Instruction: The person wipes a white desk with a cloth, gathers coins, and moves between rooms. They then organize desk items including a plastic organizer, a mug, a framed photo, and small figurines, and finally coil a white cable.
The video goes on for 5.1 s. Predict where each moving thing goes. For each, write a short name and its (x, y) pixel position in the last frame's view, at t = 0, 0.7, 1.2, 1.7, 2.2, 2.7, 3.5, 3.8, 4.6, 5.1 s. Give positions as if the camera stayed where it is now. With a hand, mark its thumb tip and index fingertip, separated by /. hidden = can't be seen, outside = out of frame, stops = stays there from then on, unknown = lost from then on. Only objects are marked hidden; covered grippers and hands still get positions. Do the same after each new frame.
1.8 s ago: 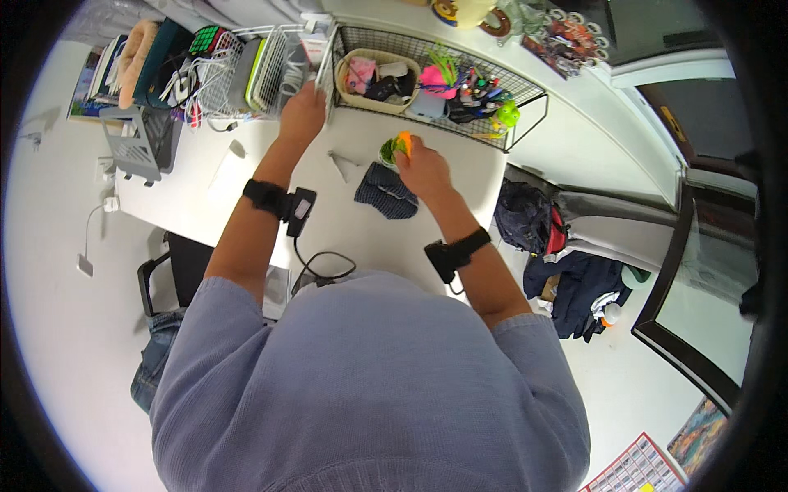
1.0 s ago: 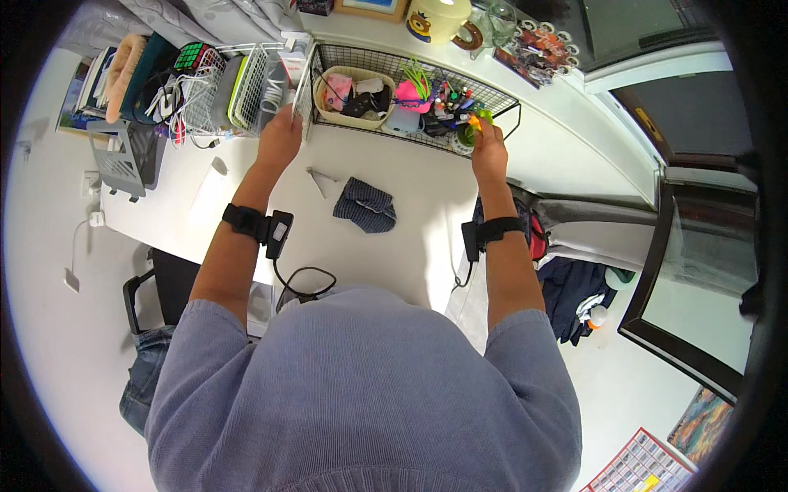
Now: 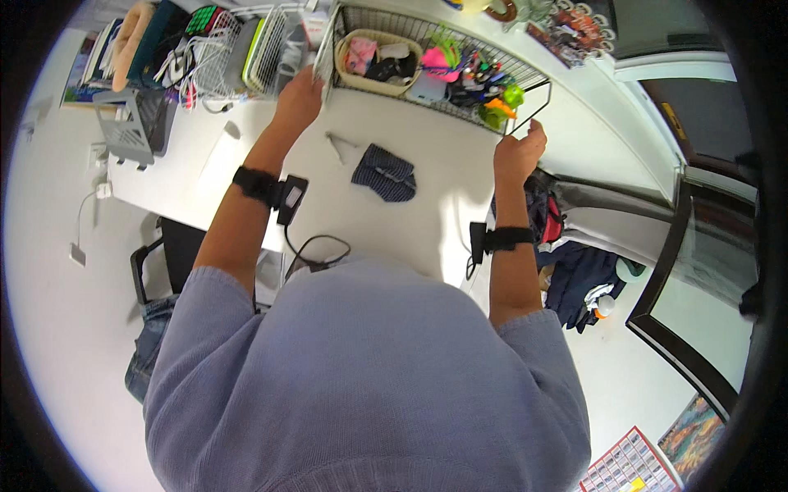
dark striped cloth: (385, 173) (413, 126) (306, 131) (437, 167) (416, 161) (488, 151) (480, 230) (409, 202) (210, 200) (407, 199)
small metal clipper: (339, 145) (337, 146) (286, 147) (360, 72) hidden hidden hidden hidden hidden hidden
white roll: (223, 150) (223, 150) (223, 150) (223, 150) (223, 150) (223, 150) (218, 154) (236, 146) (180, 185) (261, 146)
left hand: (319, 82)/(314, 72) (323, 163)/(327, 155) (284, 158)/(281, 149) (360, 90)/(350, 90) (352, 123)/(347, 119) (289, 157)/(288, 155) (222, 171)/(206, 158) (235, 170)/(225, 155) (188, 202)/(186, 185) (264, 175)/(252, 148)
right hand: (504, 135)/(520, 115) (406, 143)/(412, 124) (320, 153)/(314, 135) (431, 183)/(441, 166) (407, 175)/(414, 156) (483, 162)/(494, 156) (467, 233)/(483, 226) (395, 206)/(415, 201) (230, 214)/(218, 204) (397, 215)/(407, 193)

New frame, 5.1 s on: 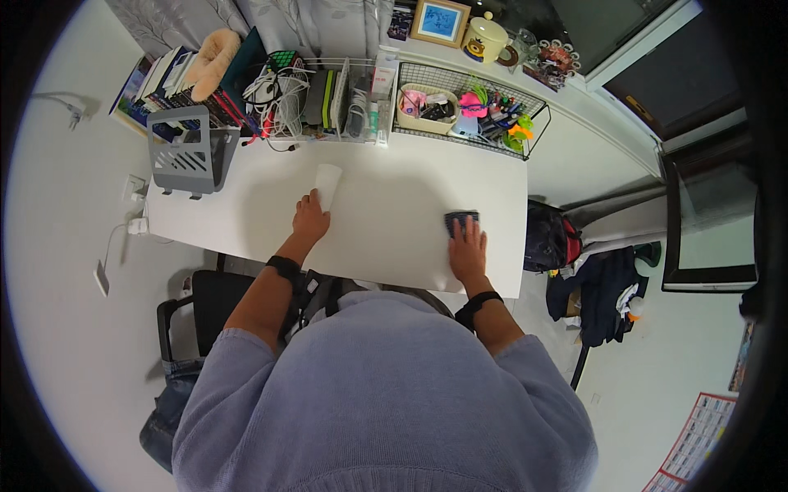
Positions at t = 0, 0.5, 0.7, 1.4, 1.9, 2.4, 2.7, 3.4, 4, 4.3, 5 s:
dark striped cloth: (462, 223) (522, 203) (465, 196) (467, 171) stops
tangled bundle of white and black cables: (276, 96) (276, 96) (276, 96) (292, 100) (279, 88) (215, 78) (234, 69) (293, 78) (302, 72) (331, 101) (363, 105)
left hand: (326, 215)/(313, 190) (303, 187)/(284, 164) (272, 117)/(242, 82) (277, 114)/(278, 80) (262, 90)/(249, 76) (198, 83)/(191, 68) (199, 61)/(198, 67) (267, 52)/(275, 57) (291, 66)/(274, 58) (314, 117)/(312, 101) (360, 105)/(351, 101)
right hand: (452, 242)/(458, 221) (516, 213)/(523, 201) (465, 200)/(469, 182) (404, 190)/(404, 179) (409, 189)/(407, 178) (375, 151)/(375, 114) (306, 155)/(325, 62) (345, 166)/(342, 162) (350, 213)/(358, 206) (390, 57)/(388, 54) (399, 99)/(370, 100)

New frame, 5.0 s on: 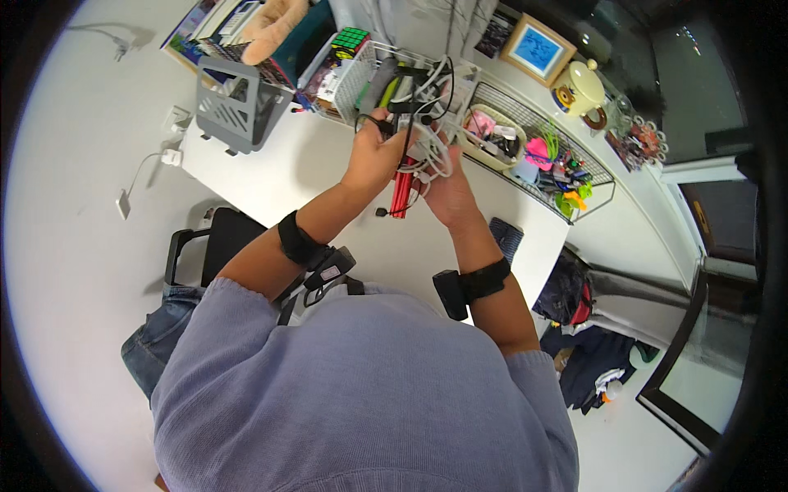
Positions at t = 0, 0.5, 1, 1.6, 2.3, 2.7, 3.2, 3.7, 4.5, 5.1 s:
tangled bundle of white and black cables: (416, 129) (508, 148) (527, 147) (487, 139) (472, 153) (478, 155) (481, 155) (546, 98) (515, 90) (497, 110)
left hand: (412, 129)/(406, 119) (479, 184)/(484, 161) (505, 137)/(495, 91) (487, 162)/(490, 123) (484, 169)/(488, 153) (469, 146)/(491, 147) (483, 153)/(488, 155) (528, 69)/(533, 65) (498, 74)/(500, 73) (504, 117)/(493, 107)
right hand: (455, 141)/(427, 122) (511, 143)/(519, 131) (535, 151)/(542, 128) (539, 135)/(494, 108) (507, 133)/(488, 119) (513, 142)/(487, 130) (528, 140)/(491, 127) (509, 176)/(502, 161) (519, 137)/(506, 131) (512, 143)/(521, 133)

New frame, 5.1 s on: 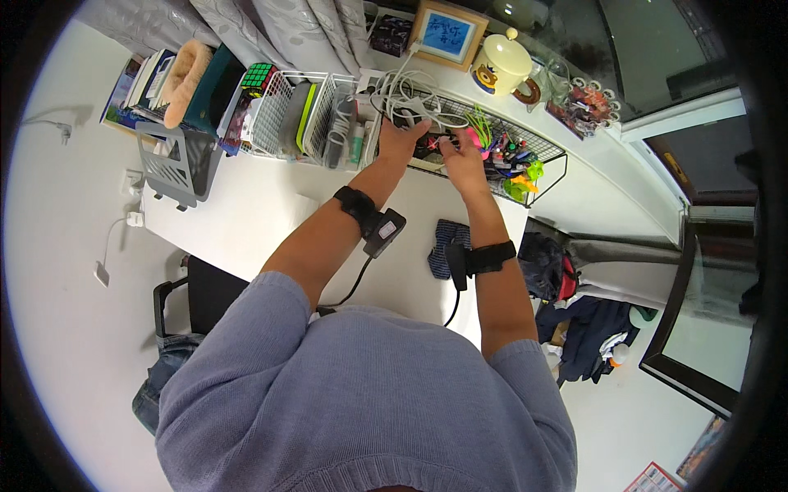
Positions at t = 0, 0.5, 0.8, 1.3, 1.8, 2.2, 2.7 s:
dark striped cloth: (448, 246) (448, 246) (448, 246) (444, 247) (515, 209) (525, 203) (523, 208)
left hand: (425, 115)/(413, 107) (420, 135)/(405, 127) (413, 163)/(396, 120) (403, 147)/(412, 111) (367, 161)/(361, 160) (355, 147)/(349, 138) (346, 155)/(341, 152)
right hand: (441, 140)/(451, 126) (430, 157)/(442, 131) (437, 167)/(449, 142) (452, 239)/(462, 223) (516, 211)/(532, 206) (524, 206)/(540, 186) (519, 215)/(536, 198)

